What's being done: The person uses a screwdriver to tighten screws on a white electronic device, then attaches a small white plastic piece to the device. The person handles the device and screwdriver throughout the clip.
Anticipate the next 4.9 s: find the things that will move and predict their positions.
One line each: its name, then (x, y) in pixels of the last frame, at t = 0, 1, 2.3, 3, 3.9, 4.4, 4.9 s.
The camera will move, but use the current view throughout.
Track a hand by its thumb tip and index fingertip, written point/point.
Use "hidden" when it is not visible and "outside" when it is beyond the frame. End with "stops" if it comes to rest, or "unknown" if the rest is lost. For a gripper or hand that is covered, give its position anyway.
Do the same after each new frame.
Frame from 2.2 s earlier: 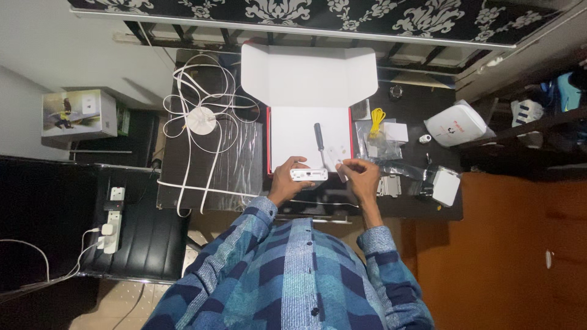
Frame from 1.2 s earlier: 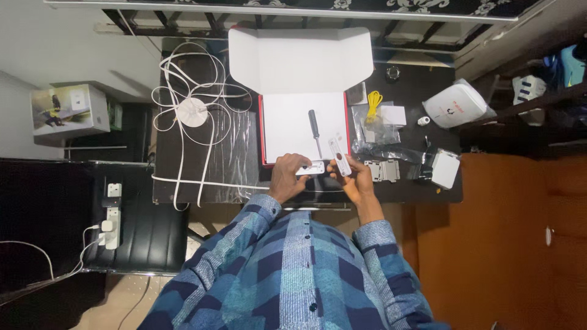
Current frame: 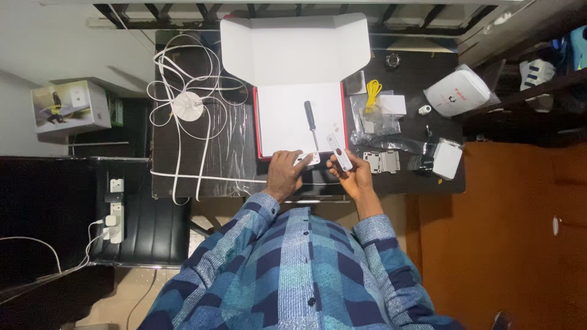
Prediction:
white plastic cover plate with hole: (339, 152) (343, 151) (292, 126) (304, 130) (299, 129) (301, 129) (293, 126)
left hand: (296, 173)/(310, 156) (298, 171)/(312, 154) (308, 176)/(296, 161) (314, 179)/(302, 164) (313, 179)/(300, 165) (312, 180)/(297, 166) (313, 180)/(302, 164)
right hand: (349, 152)/(338, 152) (354, 148)/(341, 148) (300, 124)/(295, 123) (316, 123)/(306, 131) (309, 124)/(302, 130) (311, 123)/(302, 129) (306, 121)/(296, 130)

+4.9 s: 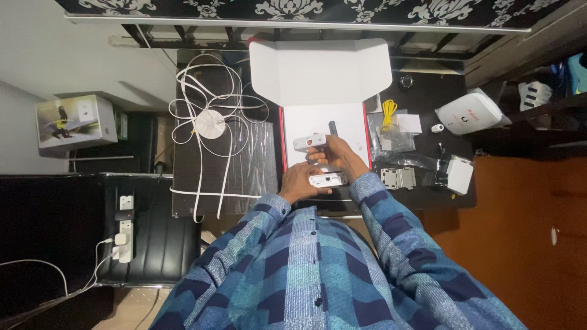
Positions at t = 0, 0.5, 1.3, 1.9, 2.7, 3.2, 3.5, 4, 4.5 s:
white electronic device: (327, 180) (327, 178) (325, 177) (317, 176) (313, 176) (317, 175) (319, 174) stops
left hand: (329, 194)/(318, 178) (328, 192)/(317, 177) (328, 189)/(318, 175) (317, 182)/(315, 171) (311, 183)/(311, 171) (321, 187)/(312, 173) stops
right hand: (320, 136)/(310, 144) (336, 134)/(320, 143) (334, 145)/(334, 140) (317, 179)/(317, 175) (317, 191)/(318, 177) (338, 164)/(335, 164) (333, 143)/(331, 144) (324, 123)/(325, 126) (334, 133)/(335, 130)

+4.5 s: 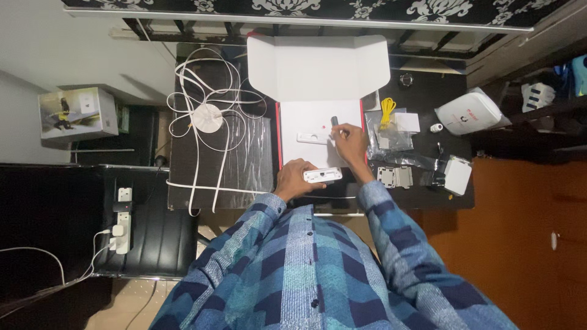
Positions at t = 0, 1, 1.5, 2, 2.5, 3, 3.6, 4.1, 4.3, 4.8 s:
white plastic cover plate with hole: (313, 138) (307, 137) (309, 141) (333, 145) (345, 155) (345, 156) (341, 157) stops
left hand: (323, 187)/(314, 175) (321, 183)/(311, 170) (321, 184)/(310, 172) (320, 184)/(312, 171) (319, 185)/(311, 170) (319, 184)/(311, 170) (319, 183)/(310, 170) (320, 184)/(313, 169) (317, 183)/(307, 162) (308, 184)/(304, 177)
right hand: (334, 132)/(335, 129) (317, 146)/(317, 139) (314, 146)/(312, 135) (337, 157)/(328, 143) (353, 153)/(342, 155) (353, 153)/(343, 155) (348, 153)/(339, 155) stops

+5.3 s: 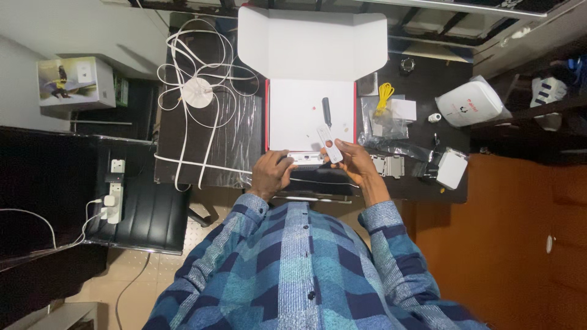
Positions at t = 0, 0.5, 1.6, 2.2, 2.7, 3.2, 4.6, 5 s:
white plastic cover plate with hole: (329, 144) (330, 144) (326, 145) (307, 144) (304, 154) stops
left hand: (294, 167)/(290, 161) (295, 166)/(290, 161) (295, 165)/(287, 144) (297, 166)/(291, 151) stops
right hand: (337, 141)/(328, 145) (338, 141)/(328, 145) (335, 142)/(325, 145) (314, 146)/(315, 140) (312, 159)/(314, 146) (308, 162)/(310, 148) (323, 154)/(323, 151) (316, 155)/(322, 155)

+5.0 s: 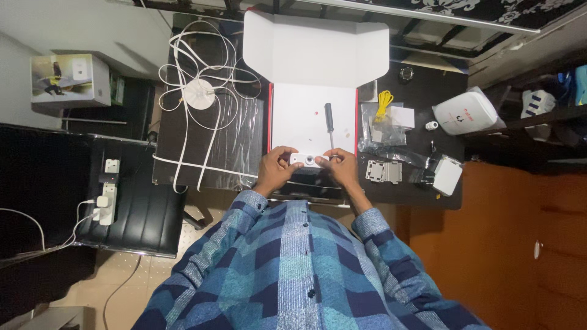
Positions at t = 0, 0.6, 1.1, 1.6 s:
white electronic device: (309, 166) (308, 166) (303, 164) (296, 161)
white plastic cover plate with hole: (309, 159) (308, 161) (302, 158) (294, 156)
right hand: (318, 159)/(324, 158) (311, 139)/(312, 136) (304, 142)/(305, 142) (298, 165)/(298, 163)

